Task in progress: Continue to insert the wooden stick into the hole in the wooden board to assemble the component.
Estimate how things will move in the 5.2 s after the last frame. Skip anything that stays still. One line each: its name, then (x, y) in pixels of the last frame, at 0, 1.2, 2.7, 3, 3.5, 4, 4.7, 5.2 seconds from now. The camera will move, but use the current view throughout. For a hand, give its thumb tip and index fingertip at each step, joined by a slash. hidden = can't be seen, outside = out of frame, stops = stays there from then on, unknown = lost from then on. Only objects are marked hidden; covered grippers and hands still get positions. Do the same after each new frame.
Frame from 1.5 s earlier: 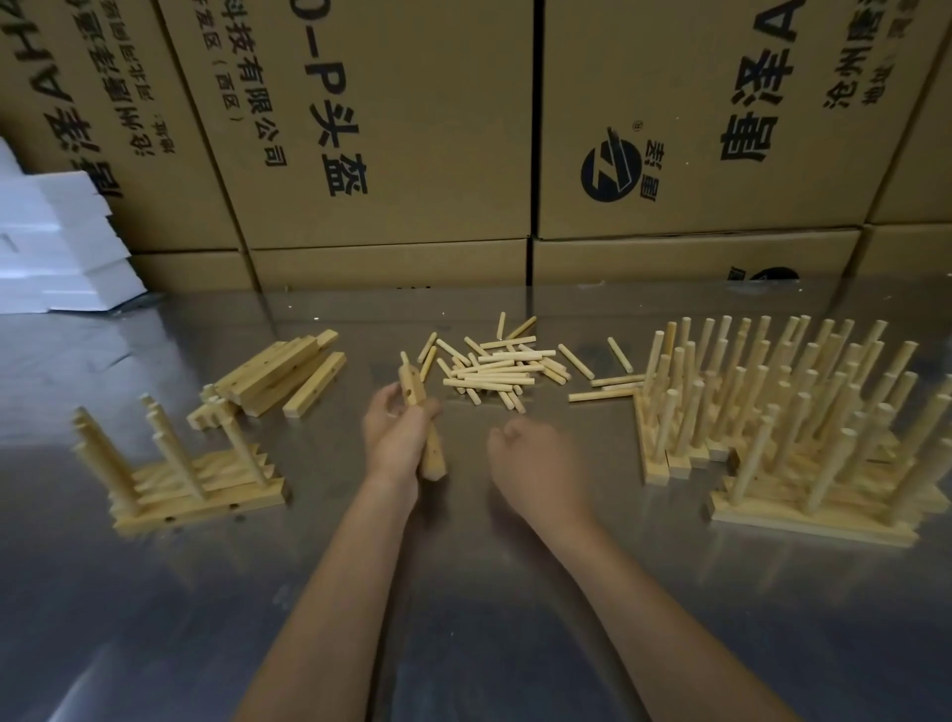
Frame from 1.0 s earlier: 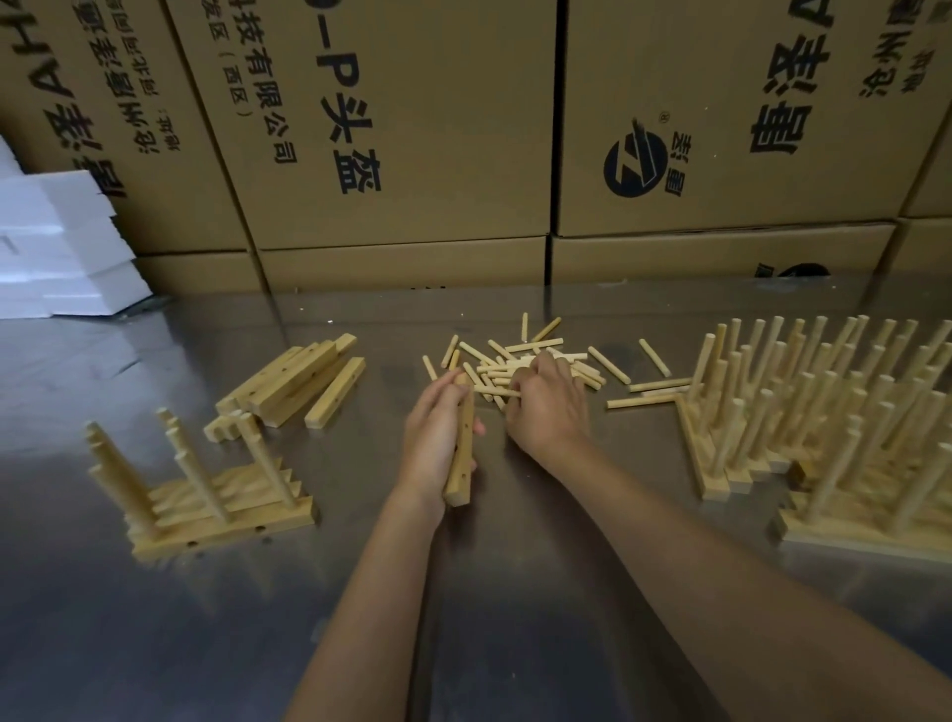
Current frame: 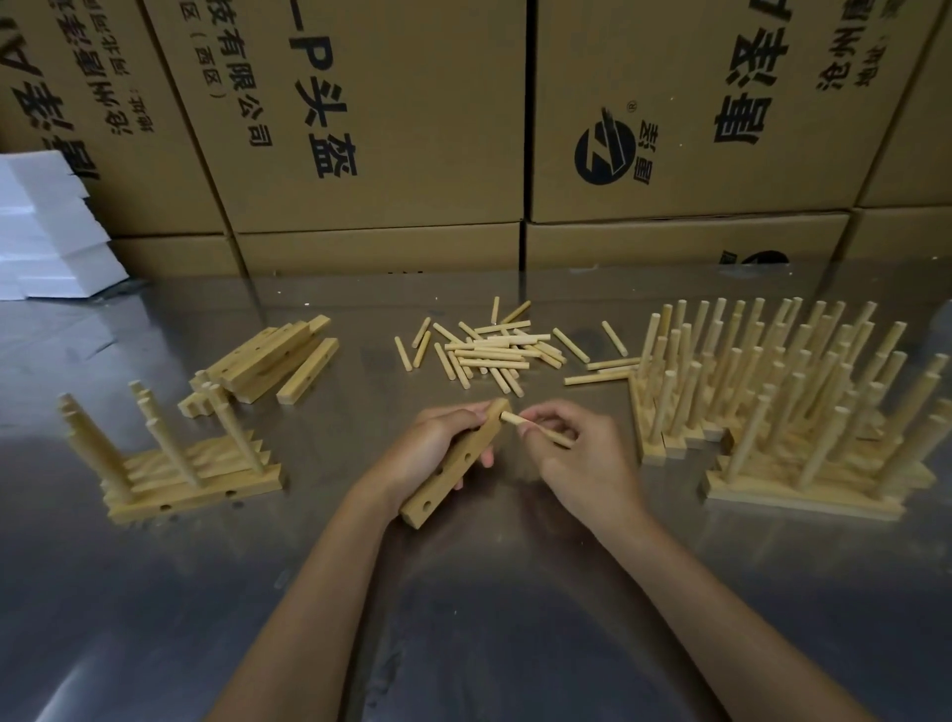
wooden bar with holes: (455, 463) (403, 422) (446, 432) (450, 439) (456, 435) (411, 420) (400, 413) (428, 420)
short wooden dowel: (537, 429) (435, 339) (504, 351) (514, 368) (518, 369) (416, 332) (390, 325) (414, 328)
short wooden dowel: hidden hidden (471, 416) (485, 421) (497, 421) (416, 365) (392, 357) (423, 362)
left hand: (483, 407)/(509, 398) (401, 374)/(422, 374) (448, 370)/(467, 359) (454, 375)/(471, 364) (464, 370)/(469, 353) (396, 377)/(418, 381) (380, 375)/(401, 377) (402, 376)/(431, 378)
right hand: (523, 426)/(516, 420) (532, 396)/(529, 363) (506, 425)/(476, 416) (503, 425)/(476, 421) (505, 421)/(489, 418) (521, 434)/(527, 382) (488, 356)/(488, 352) (445, 416)/(429, 410)

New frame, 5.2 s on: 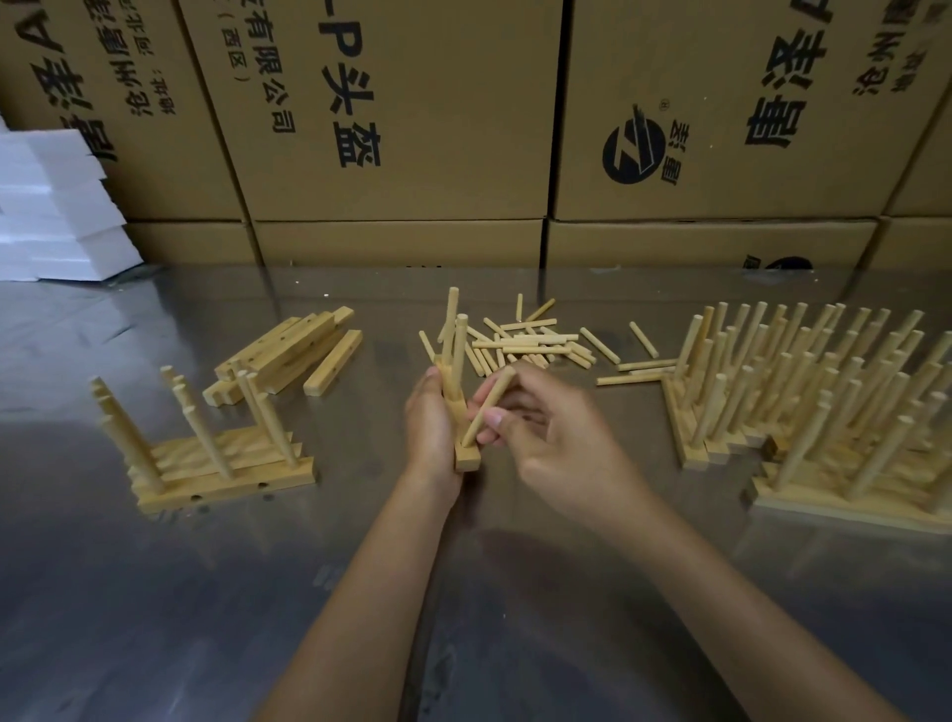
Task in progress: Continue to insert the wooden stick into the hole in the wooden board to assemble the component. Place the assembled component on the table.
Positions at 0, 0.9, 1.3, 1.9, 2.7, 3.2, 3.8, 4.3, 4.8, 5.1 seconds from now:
wooden bar with holes: (458, 417) (451, 416) (466, 400) (706, 519) (826, 504) (840, 512) stops
wooden bar with holes: (333, 362) (333, 362) (333, 362) (333, 362) (333, 362) (333, 362) (369, 356) (418, 360) (431, 402) (431, 400)
short wooden dowel: (449, 322) (437, 327) (430, 325) (652, 460) (786, 448) (794, 450) stops
short wooden dowel: (458, 357) (450, 355) (464, 344) (735, 481) (879, 466) stops
short wooden dowel: (488, 406) (478, 398) (511, 377) (832, 504) outside outside stops
left hand: (438, 370)/(464, 374) (429, 377)/(446, 374) (434, 373)/(450, 369) (664, 516)/(628, 502) (777, 500)/(727, 507) (447, 397)/(429, 385) (395, 369)/(364, 364) (424, 384)/(397, 347) (419, 375)/(452, 368) (426, 370)/(439, 359)
right hand: (493, 413)/(478, 406) (460, 416)/(478, 423) (504, 446)/(520, 455) (804, 549)/(820, 567) (909, 549)/(943, 602) (520, 463)/(545, 493) (509, 396)/(510, 419) (512, 413)/(516, 391) (493, 376)/(503, 373) (503, 375)/(510, 379)

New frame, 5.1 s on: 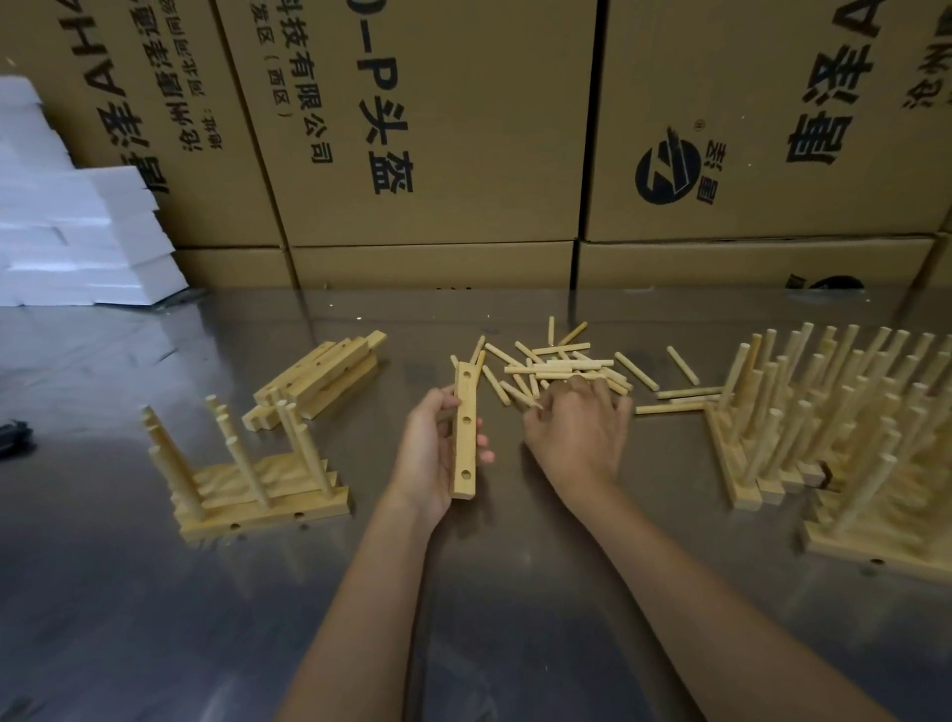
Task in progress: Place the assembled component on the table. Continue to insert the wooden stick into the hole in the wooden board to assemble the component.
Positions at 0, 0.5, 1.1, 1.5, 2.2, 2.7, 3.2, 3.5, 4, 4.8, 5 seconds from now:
wooden bar with holes: (466, 430) (520, 460) (551, 481) (555, 483) (533, 484) (489, 457) (480, 455) (508, 463) (568, 483) (568, 493) (567, 495)
short wooden dowel: hidden (636, 415) (624, 444) (614, 441) (616, 443) (508, 363) (493, 362) (528, 369) (591, 376) (583, 389) (584, 390)
short wooden dowel: hidden hidden hidden hidden hidden hidden (564, 430) (612, 374) (591, 419) (583, 428) (586, 431)
left hand: (460, 399)/(473, 387) (532, 406)/(556, 414) (571, 425)/(594, 407) (574, 431)/(603, 414) (549, 432)/(574, 426) (490, 419)/(519, 415) (477, 419)/(506, 416) (503, 424)/(535, 420) (564, 438)/(603, 444) (557, 448)/(597, 454) (563, 448)/(600, 458)
right hand: (538, 403)/(545, 407) (619, 404)/(609, 399) (612, 443)/(604, 438) (613, 430)/(603, 450) (604, 450)/(603, 448) (574, 407)/(579, 398) (588, 446)/(590, 444) (588, 419)/(585, 419) (582, 448)/(564, 445) (573, 460)/(557, 454) (575, 461)/(562, 458)

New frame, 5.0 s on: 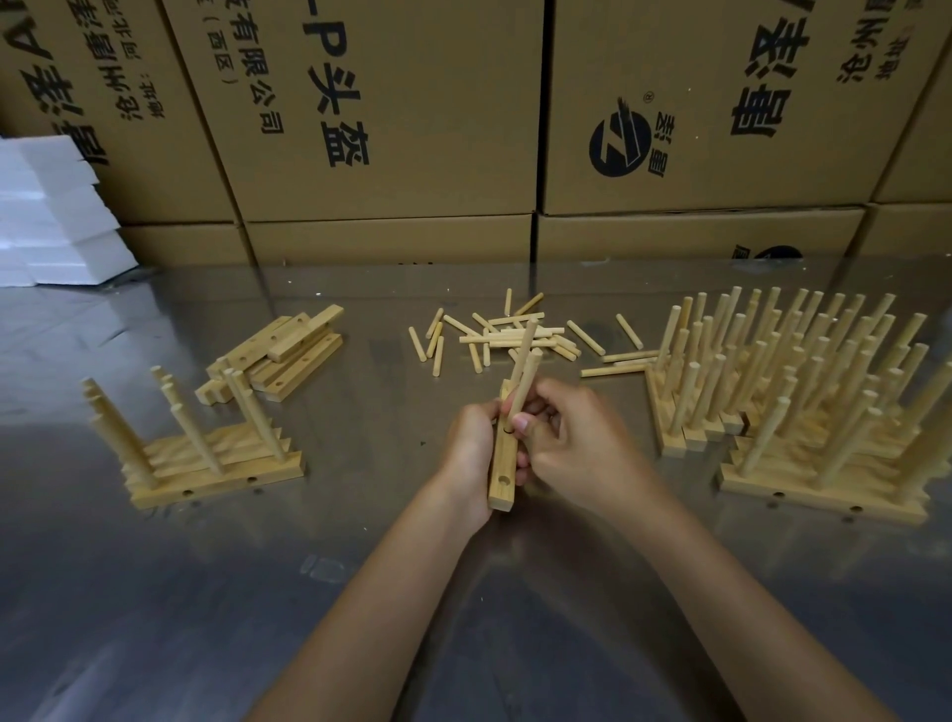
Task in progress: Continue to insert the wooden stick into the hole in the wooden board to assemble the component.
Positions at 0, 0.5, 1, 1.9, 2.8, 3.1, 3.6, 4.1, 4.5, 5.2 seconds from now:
wooden bar with holes: (504, 447) (503, 447) (497, 446) (438, 421) (449, 427) (447, 429) (443, 425) (456, 414) (599, 445) (789, 503)
short wooden dowel: (524, 351) (525, 351) (517, 351) (426, 333) (439, 336) (432, 338) (430, 340) (426, 338) (556, 370) (735, 451)
short wooden dowel: (524, 389) (522, 386) (513, 385) (432, 361) (445, 367) (438, 369) (440, 367) (451, 368) (618, 389) (828, 464)
short wooden dowel: hidden hidden hidden (527, 373) (469, 408) (457, 403) (449, 402) (480, 407) (684, 415) (914, 474)
left hand: (506, 407)/(538, 414) (500, 411)/(536, 413) (497, 417)/(537, 415) (426, 399)/(445, 384) (439, 395)/(468, 392) (437, 400)/(463, 400) (429, 402)/(457, 398) (435, 392)/(475, 390) (546, 425)/(550, 407) (727, 497)/(718, 486)
right hand: (514, 416)/(501, 414) (508, 420)/(500, 415) (503, 418)/(505, 419) (537, 392)/(550, 393) (452, 431)/(434, 431) (446, 430)/(437, 437) (437, 435)/(442, 443) (471, 473)/(485, 482) (668, 491)/(680, 496) (843, 525)/(918, 497)

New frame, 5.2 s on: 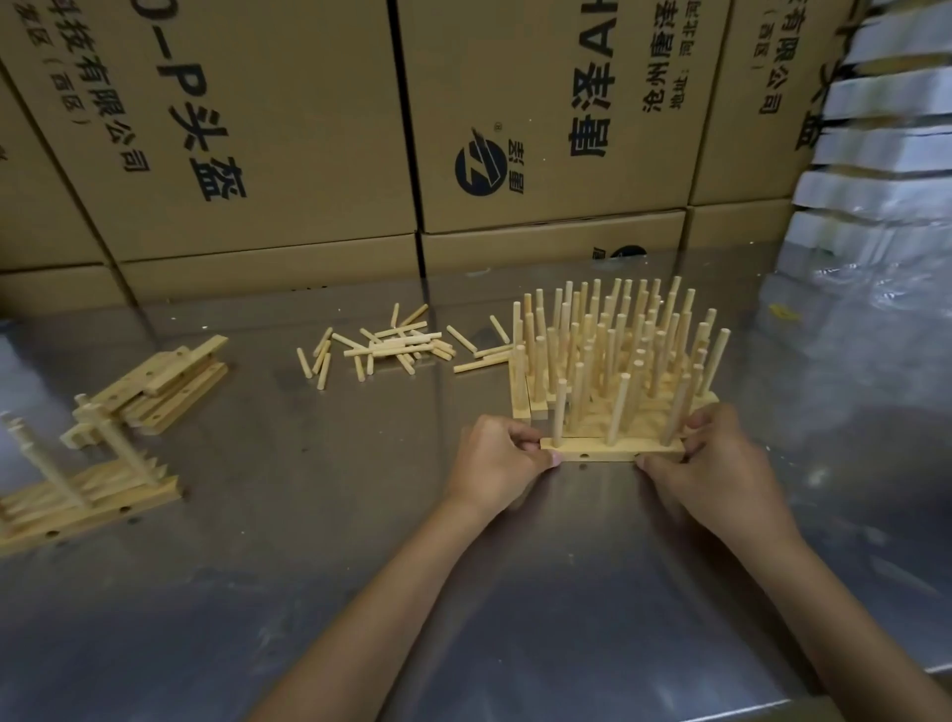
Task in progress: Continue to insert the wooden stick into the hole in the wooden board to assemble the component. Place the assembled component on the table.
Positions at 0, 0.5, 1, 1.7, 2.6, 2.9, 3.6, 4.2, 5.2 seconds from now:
wooden bar with holes: (613, 450) (628, 434) (636, 437) stops
wooden bar with holes: (184, 399) (184, 399) (184, 399) (189, 394) (279, 409) (276, 408) (325, 429) (354, 426) (356, 431)
short wooden dowel: (559, 412) (580, 395) stops
short wooden dowel: (617, 409) (636, 392) stops
short wooden dowel: (677, 408) (690, 388) stops
short wooden dowel: hidden hidden hidden hidden hidden hidden (403, 386) (429, 379) (425, 396)
left hand: (557, 450)/(552, 444) (580, 435)/(569, 430) (415, 409)/(428, 426) (254, 394)/(199, 386) (291, 404)/(255, 377) (257, 367)/(284, 377) (340, 382)/(352, 369) (386, 377)/(403, 365) (388, 383)/(406, 366)
right hand: (639, 456)/(685, 425) (656, 435)/(693, 417) (502, 467)/(525, 485) (380, 389)/(396, 410) (376, 391)/(390, 413) (334, 366)/(334, 379) (380, 408)/(386, 410) (404, 385)/(399, 367) (404, 395)/(401, 382)

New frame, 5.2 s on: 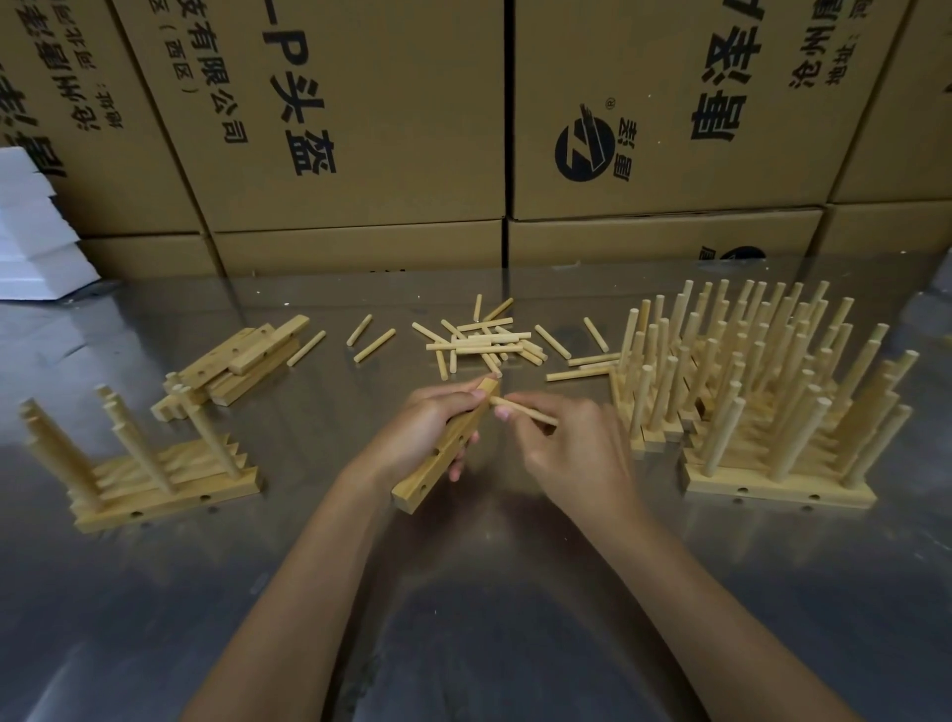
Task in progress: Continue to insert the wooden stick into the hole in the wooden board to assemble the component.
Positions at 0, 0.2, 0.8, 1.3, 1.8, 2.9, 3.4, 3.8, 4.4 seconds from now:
wooden bar with holes: (446, 444) (445, 442) (439, 446) (381, 418) (408, 412) (437, 416) (441, 425) (439, 424) (398, 416)
short wooden dowel: (527, 412) (532, 411) (527, 416) (417, 344) (443, 330) (488, 339) (495, 353) (487, 351) (413, 332)
short darker wooden dowel: hidden hidden hidden hidden (462, 367) (488, 382) (490, 389) (489, 396) (422, 365)
left hand: (484, 392)/(504, 374) (482, 389)/(503, 371) (480, 396)/(499, 377) (385, 378)/(404, 386) (413, 371)/(438, 375) (439, 370)/(462, 374) (439, 377)/(460, 378) (433, 378)/(449, 372) (395, 381)/(414, 384)
right hand: (504, 409)/(500, 393) (506, 401)/(500, 395) (499, 399)/(500, 398) (549, 377)/(540, 369) (459, 369)/(465, 348) (481, 385)/(494, 374) (483, 388)/(495, 385) (479, 396)/(496, 395) (506, 379)/(513, 367)

